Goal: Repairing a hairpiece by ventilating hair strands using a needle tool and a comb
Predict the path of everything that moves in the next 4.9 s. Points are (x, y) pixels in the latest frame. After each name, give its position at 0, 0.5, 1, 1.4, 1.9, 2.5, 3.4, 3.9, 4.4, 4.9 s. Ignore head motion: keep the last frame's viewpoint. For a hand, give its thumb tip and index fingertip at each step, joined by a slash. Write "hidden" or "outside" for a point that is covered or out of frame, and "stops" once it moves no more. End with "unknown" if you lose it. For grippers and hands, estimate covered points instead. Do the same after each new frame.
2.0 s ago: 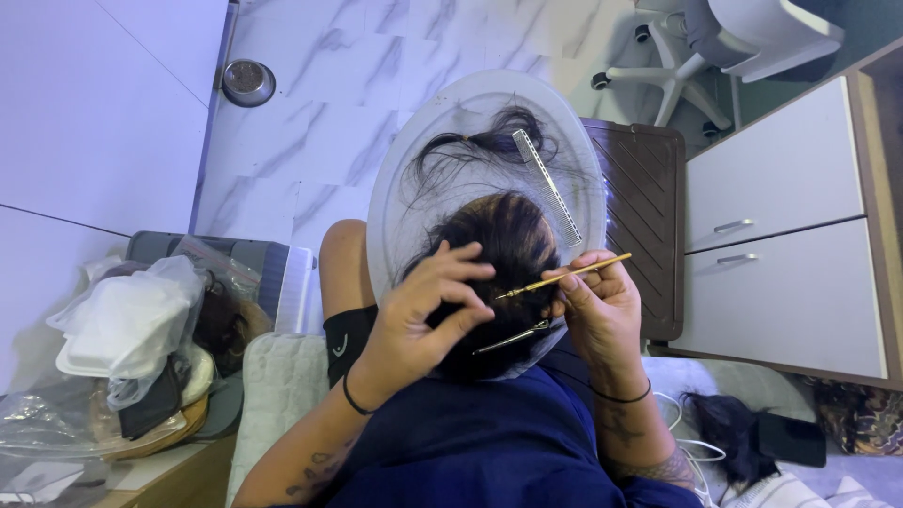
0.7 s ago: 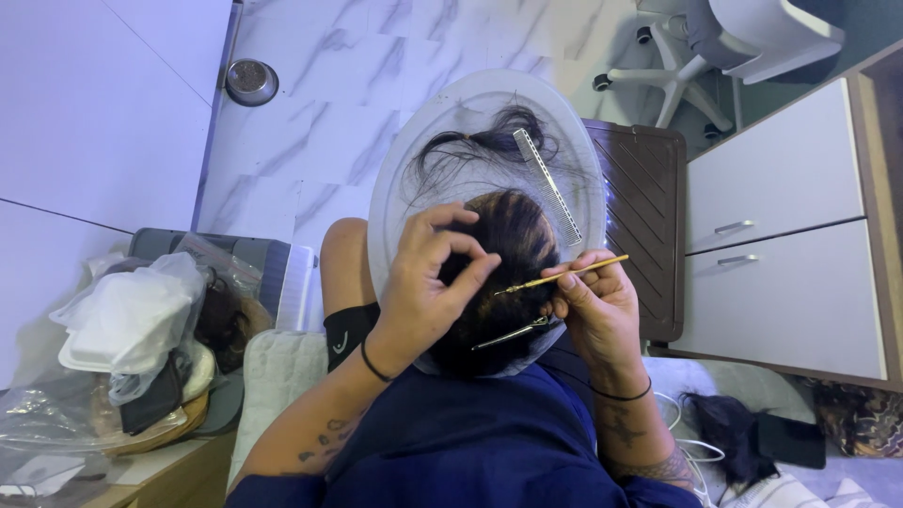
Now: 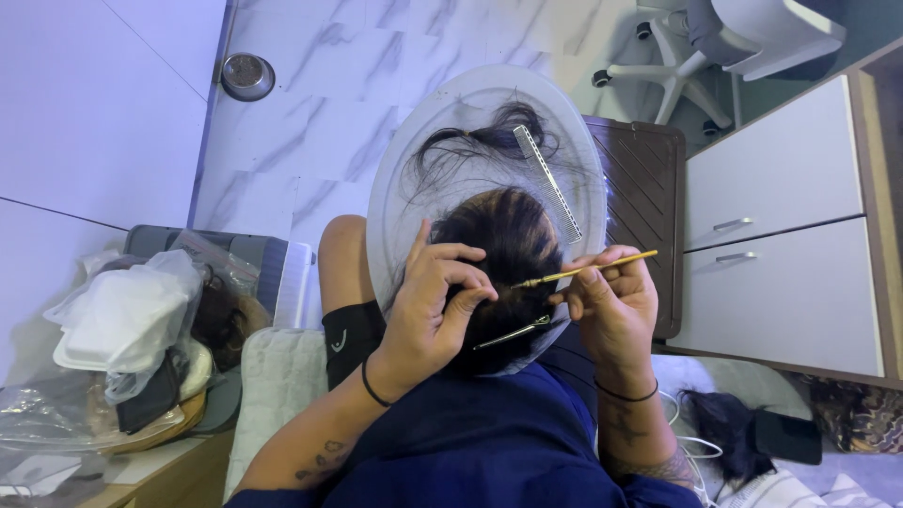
gold ventilating needle: (586, 270) (592, 281) (624, 211) (633, 240) (612, 264) (584, 277) (566, 272) stops
left hand: (492, 287)/(479, 292) (489, 287)/(479, 294) (493, 294)/(480, 299) (516, 248)/(502, 250) (525, 354)/(516, 352) (518, 344)/(504, 341) (505, 344)/(495, 343) (495, 294)/(484, 287) (460, 244)/(455, 254) (465, 267)/(458, 274)
right hand: (587, 269)/(604, 258) (591, 277)/(605, 276) (627, 208)/(635, 210) (640, 238)/(639, 240) (624, 257)/(620, 256) (585, 278)/(603, 269) (568, 269)/(577, 260) (569, 270)/(578, 262) (570, 274)/(581, 265) (572, 270)/(587, 259)

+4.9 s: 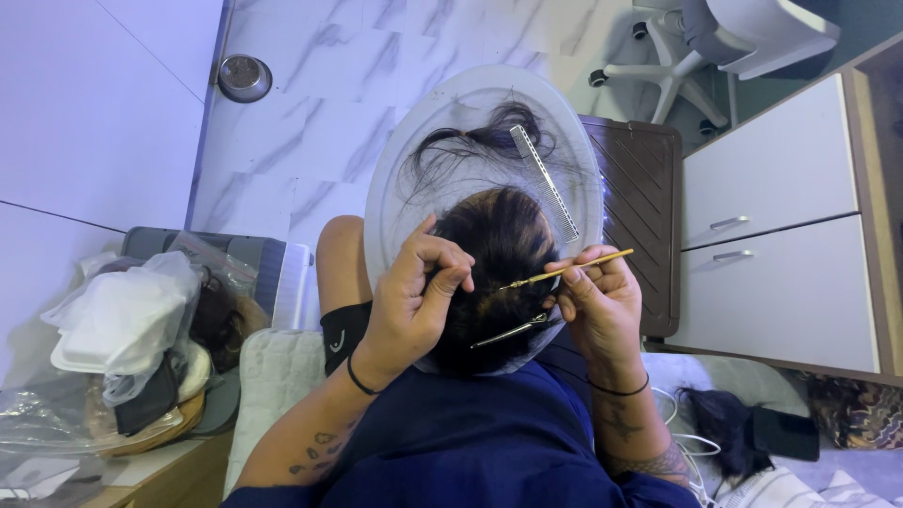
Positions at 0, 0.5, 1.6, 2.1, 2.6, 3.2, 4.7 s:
gold ventilating needle: (567, 270) (581, 279) (676, 220) (680, 243) (555, 180) (576, 204) (579, 53)
silver metal comb: (545, 181) (545, 181) (545, 181) (545, 181) (540, 160) (554, 203) (558, 216)
left hand: (462, 265)/(455, 273) (482, 284)/(474, 291) (448, 220)/(441, 205) (460, 155)/(464, 127) (457, 139)/(455, 131) (461, 140)/(463, 132) (466, 146)/(468, 137)
right hand: (569, 269)/(584, 257) (584, 275)/(597, 272) (689, 219)/(687, 223) (686, 236)/(667, 221) (548, 197)/(559, 174) (584, 221)/(577, 206) (550, 78)/(561, 68)

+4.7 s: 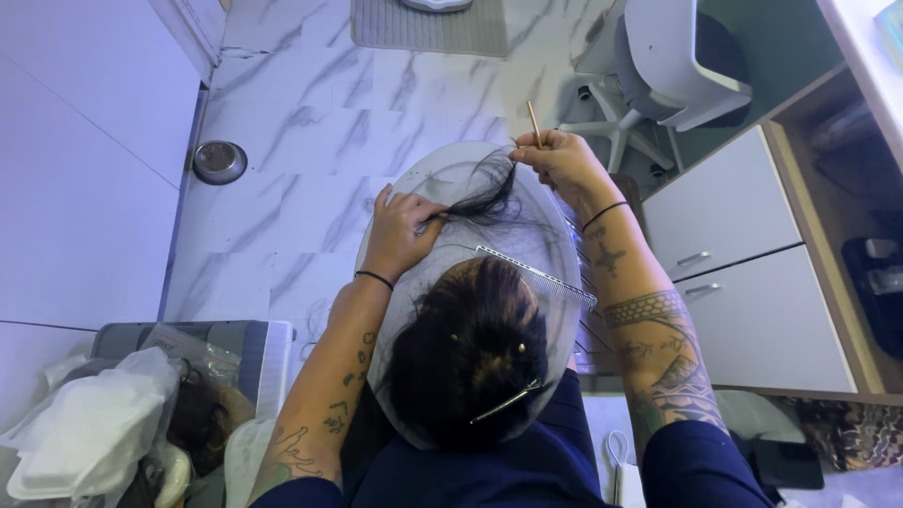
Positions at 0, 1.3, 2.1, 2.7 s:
gold ventilating needle: (536, 134) (627, 112) hidden hidden
thin lock of dark hair: (494, 193) (510, 172) (532, 181) (576, 200)
left hand: (443, 221)/(444, 212) (439, 221)/(441, 215) (456, 185)/(430, 135) (520, 238)/(533, 244)
right hand: (513, 157)/(522, 147) (583, 121)/(603, 119) (748, 80)/(801, 75) (620, 150)/(679, 142)

